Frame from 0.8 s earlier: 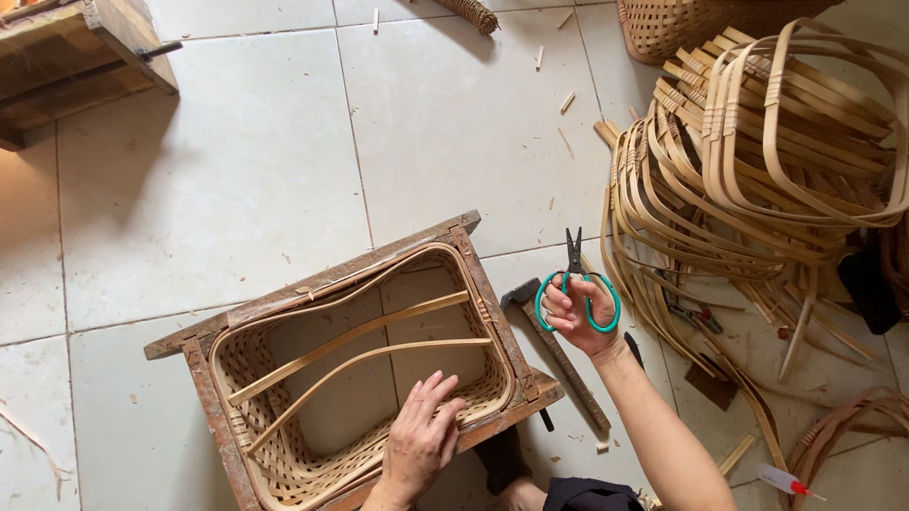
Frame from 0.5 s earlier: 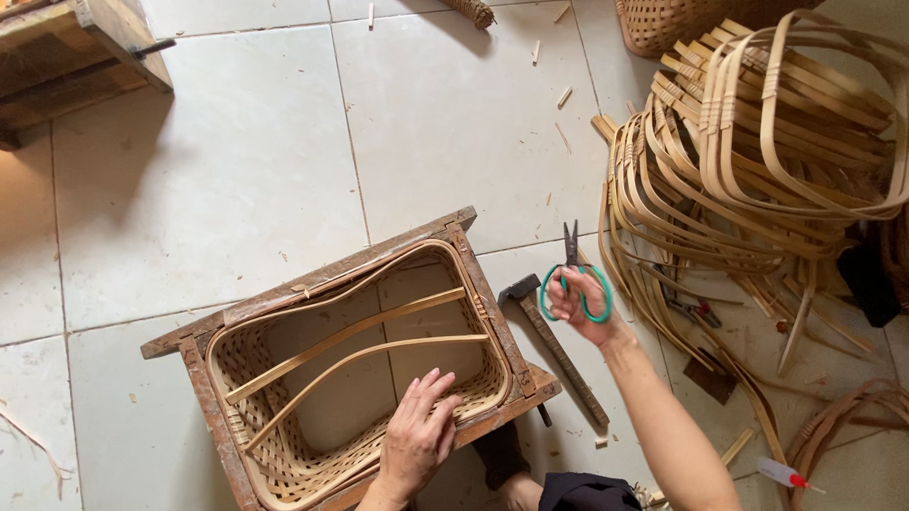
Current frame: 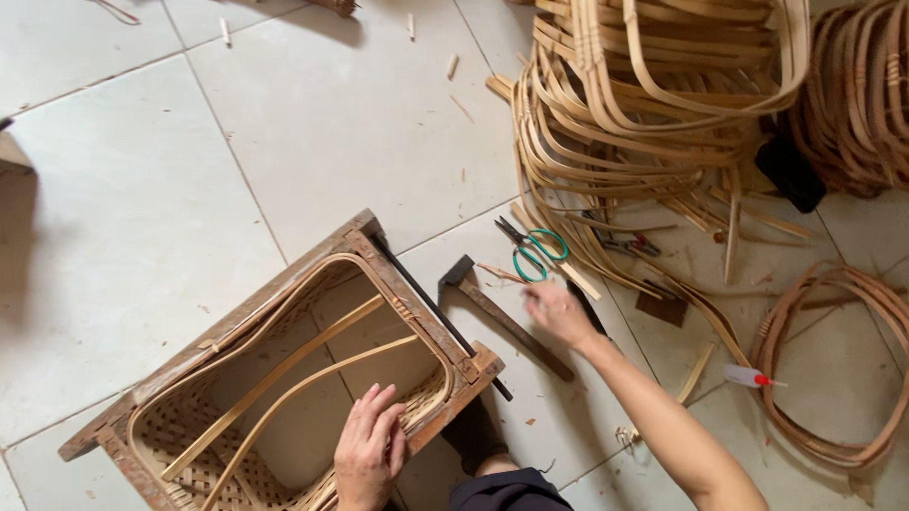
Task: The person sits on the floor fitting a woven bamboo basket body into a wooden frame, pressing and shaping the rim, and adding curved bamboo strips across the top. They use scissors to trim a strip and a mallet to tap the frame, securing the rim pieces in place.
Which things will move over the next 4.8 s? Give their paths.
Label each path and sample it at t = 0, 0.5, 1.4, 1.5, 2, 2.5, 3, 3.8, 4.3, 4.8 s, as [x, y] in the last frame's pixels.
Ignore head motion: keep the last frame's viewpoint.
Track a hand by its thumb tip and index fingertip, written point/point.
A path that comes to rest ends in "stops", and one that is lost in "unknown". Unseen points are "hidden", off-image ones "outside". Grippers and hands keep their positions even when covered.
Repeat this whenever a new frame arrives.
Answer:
wooden-handled knife: [589, 312] [598, 330] [408, 208] [405, 206] [377, 174] [372, 166] [453, 216] [474, 214] [279, 189] [207, 302]
left hand: [398, 422]/[398, 405] [355, 384]/[357, 365] [308, 323]/[301, 291] [311, 320]/[303, 291] [306, 314]/[305, 291] [314, 306]/[304, 293] [308, 305]/[301, 290] [309, 299]/[308, 285] [198, 414]/[170, 416] [207, 404]/[183, 404]
right hand: [529, 306]/[529, 293] [587, 313]/[599, 301] [377, 230]/[370, 226] [378, 231]/[370, 227] [347, 242]/[381, 225] [348, 240]/[370, 230] [397, 237]/[407, 221] [412, 237]/[423, 227] [278, 233]/[291, 218] [216, 340]/[217, 333]

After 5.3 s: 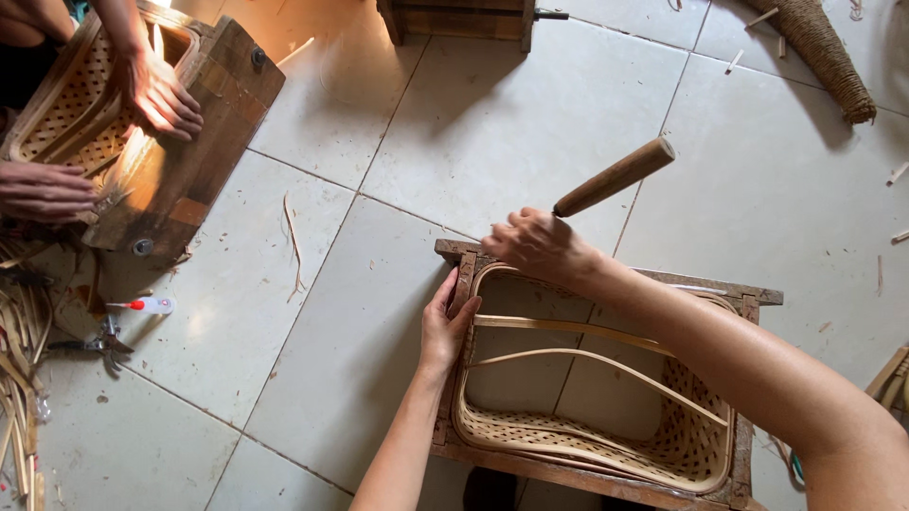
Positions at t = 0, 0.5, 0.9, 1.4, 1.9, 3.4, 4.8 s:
wooden-handled knife: [562, 210] [490, 202] [472, 193] [438, 203] [492, 201] outside outside
left hand: [478, 295]/[459, 266] [481, 299]/[460, 271] [480, 301]/[460, 273] [482, 304]/[462, 279] [484, 302]/[463, 275] [593, 497]/[601, 452] [579, 495]/[587, 455]
right hand: [495, 249]/[502, 240] [492, 261]/[485, 259] [480, 299]/[500, 254] [472, 287]/[487, 261] [490, 271]/[504, 257] [715, 449]/[708, 455] [777, 322]/[756, 322]

